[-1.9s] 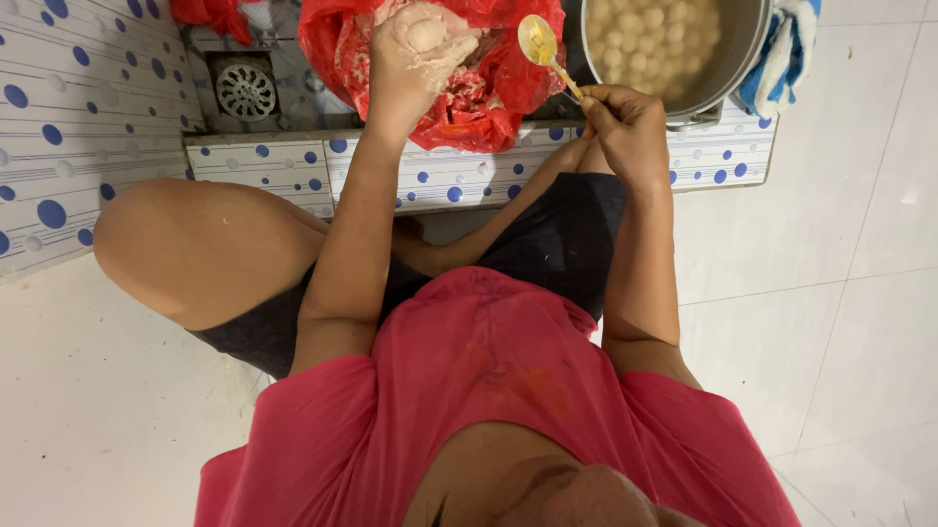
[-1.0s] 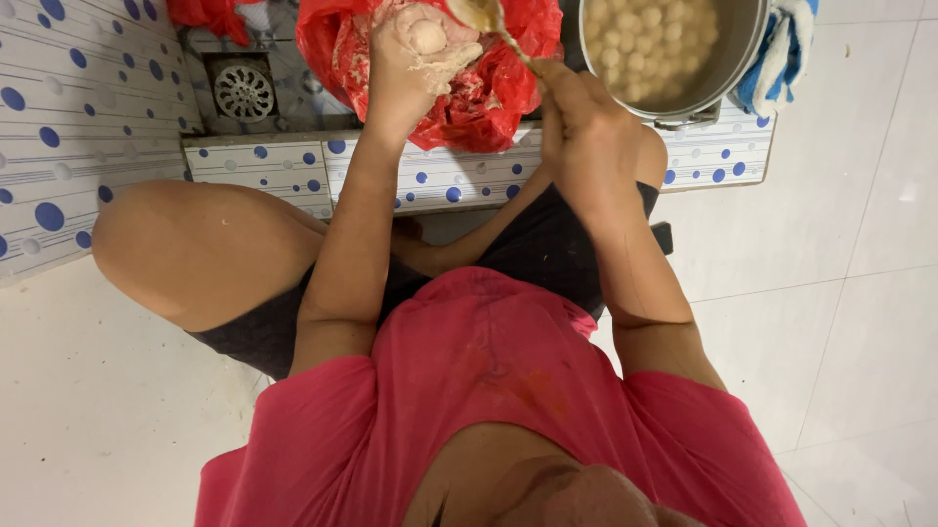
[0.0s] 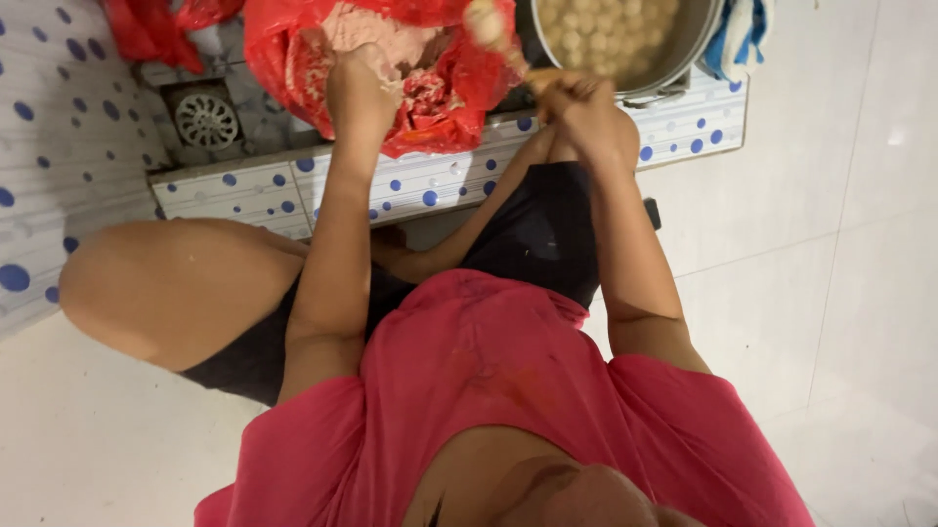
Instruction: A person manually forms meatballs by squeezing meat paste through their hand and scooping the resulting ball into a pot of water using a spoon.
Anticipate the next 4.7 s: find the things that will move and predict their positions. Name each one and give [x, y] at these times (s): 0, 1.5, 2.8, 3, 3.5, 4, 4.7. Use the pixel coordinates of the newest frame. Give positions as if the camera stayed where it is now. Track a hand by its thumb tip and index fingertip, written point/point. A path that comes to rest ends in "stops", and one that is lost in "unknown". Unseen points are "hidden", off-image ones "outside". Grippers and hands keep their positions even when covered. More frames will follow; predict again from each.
metal spoon: [507, 51] [436, 111] [493, 49] [497, 52] stops
left hand: [381, 74]/[384, 77] [368, 20]/[377, 25] [412, 31]/[389, 19] [393, 8]/[403, 18] [427, 37]/[405, 36] [428, 35]/[407, 26] [426, 35]/[408, 12]
right hand: [540, 90]/[533, 79] [467, 151]/[449, 121] [524, 100]/[520, 79] [526, 101]/[522, 81] stops

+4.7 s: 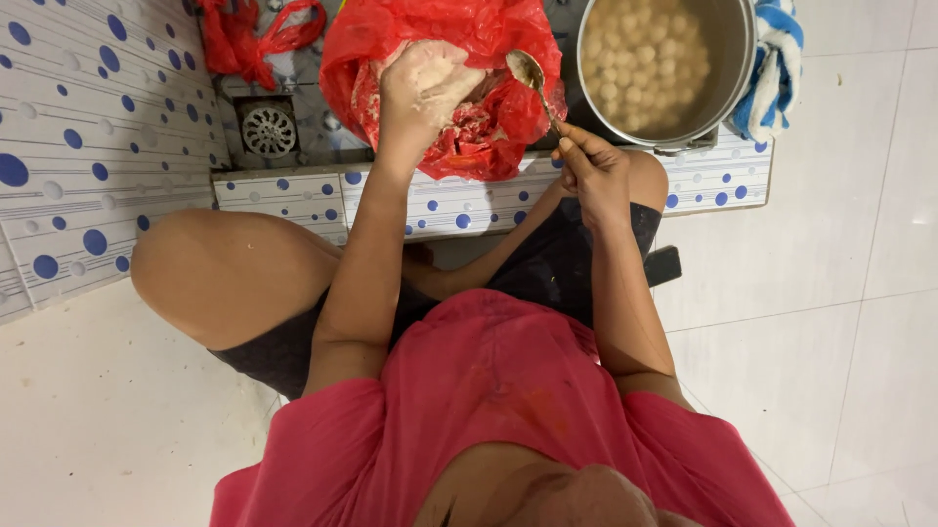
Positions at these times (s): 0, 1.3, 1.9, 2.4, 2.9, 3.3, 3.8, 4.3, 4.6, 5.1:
metal spoon: [541, 92] [476, 70] [486, 131] [622, 86] [563, 91] [467, 137] [477, 130] [460, 128] [486, 118] [542, 83]
meatball: hidden [427, 78] [463, 111] hidden hidden hidden hidden hidden hidden hidden
left hand: [474, 77]/[461, 57] [477, 90]/[453, 70] [448, 118]/[449, 109] [439, 109]/[435, 113] [459, 88]/[446, 52] [451, 84]/[463, 68] [359, 52]/[407, 42] [412, 71]/[432, 62] [407, 65]/[443, 73] [474, 87]/[463, 79]
right hand: [565, 142]/[560, 124] [530, 124]/[518, 93] [531, 159]/[519, 149] [637, 116]/[636, 102] [588, 131]/[582, 113] [491, 159]/[480, 148] [514, 170]/[503, 146] [513, 163]/[497, 132] [521, 146]/[511, 124] [569, 131]/[567, 114]

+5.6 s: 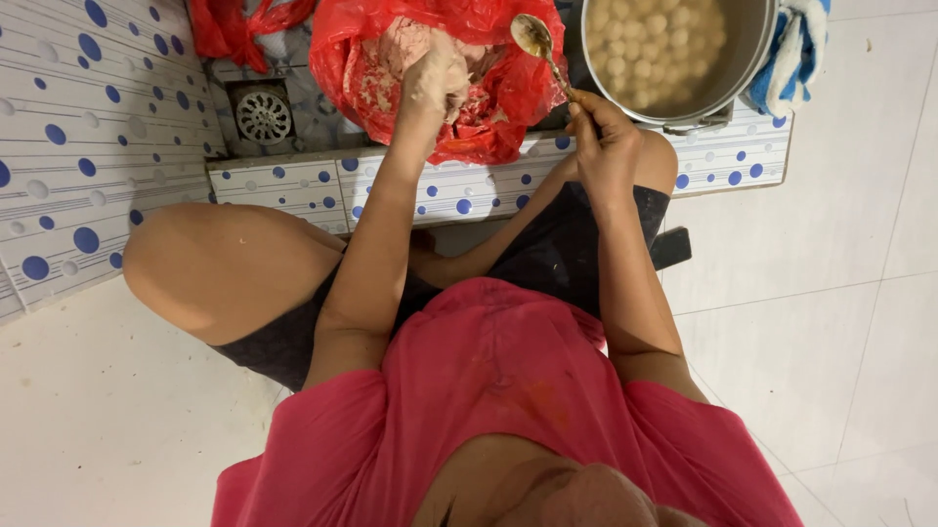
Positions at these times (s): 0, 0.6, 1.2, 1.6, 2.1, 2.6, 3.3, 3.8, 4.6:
metal spoon: [550, 60] [548, 69] [547, 73] [541, 75] [545, 74] [547, 69] [529, 64] [498, 73] [479, 111]
meatball: hidden [439, 71] [444, 74] [441, 74] [438, 73] hidden hidden [448, 79] [454, 93]
left hand: [451, 66]/[463, 79] [478, 82]/[462, 76] [485, 86]/[475, 66] [461, 69]/[457, 80] [480, 82]/[463, 65] [474, 63]/[470, 71] [459, 60]/[460, 86] [491, 97]/[468, 76] [450, 100]/[453, 87]
right hand: [576, 111]/[574, 95] [571, 116]/[570, 100] [571, 119]/[572, 100] [565, 119]/[563, 102] [569, 121]/[570, 103] [571, 119]/[572, 102] [562, 115]/[560, 95] [548, 123]/[534, 98] [517, 144]/[509, 139]

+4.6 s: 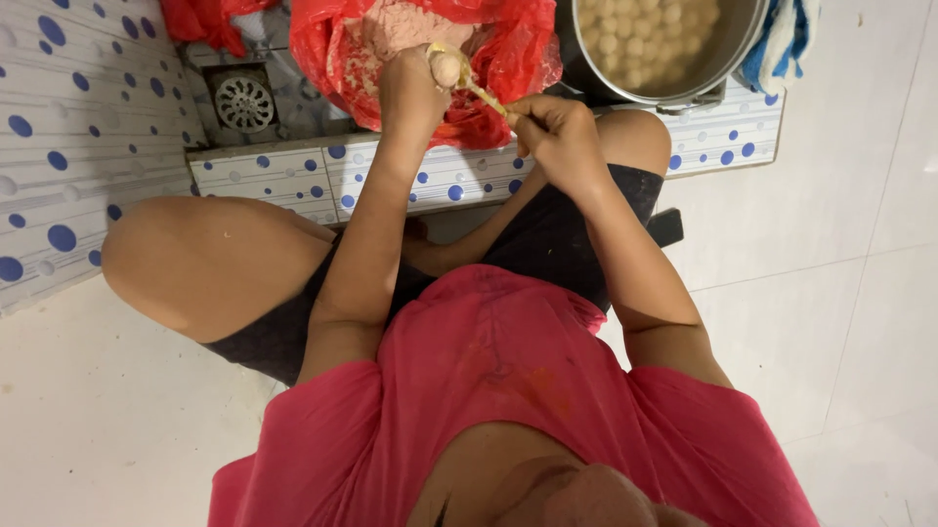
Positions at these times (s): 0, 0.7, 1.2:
metal spoon: [472, 86] outside hidden
left hand: [441, 77]/[444, 63] [435, 68]/[430, 76] [440, 67]/[429, 76]
right hand: [513, 121]/[505, 116] [662, 17]/[653, 4] [677, 10]/[666, 6]

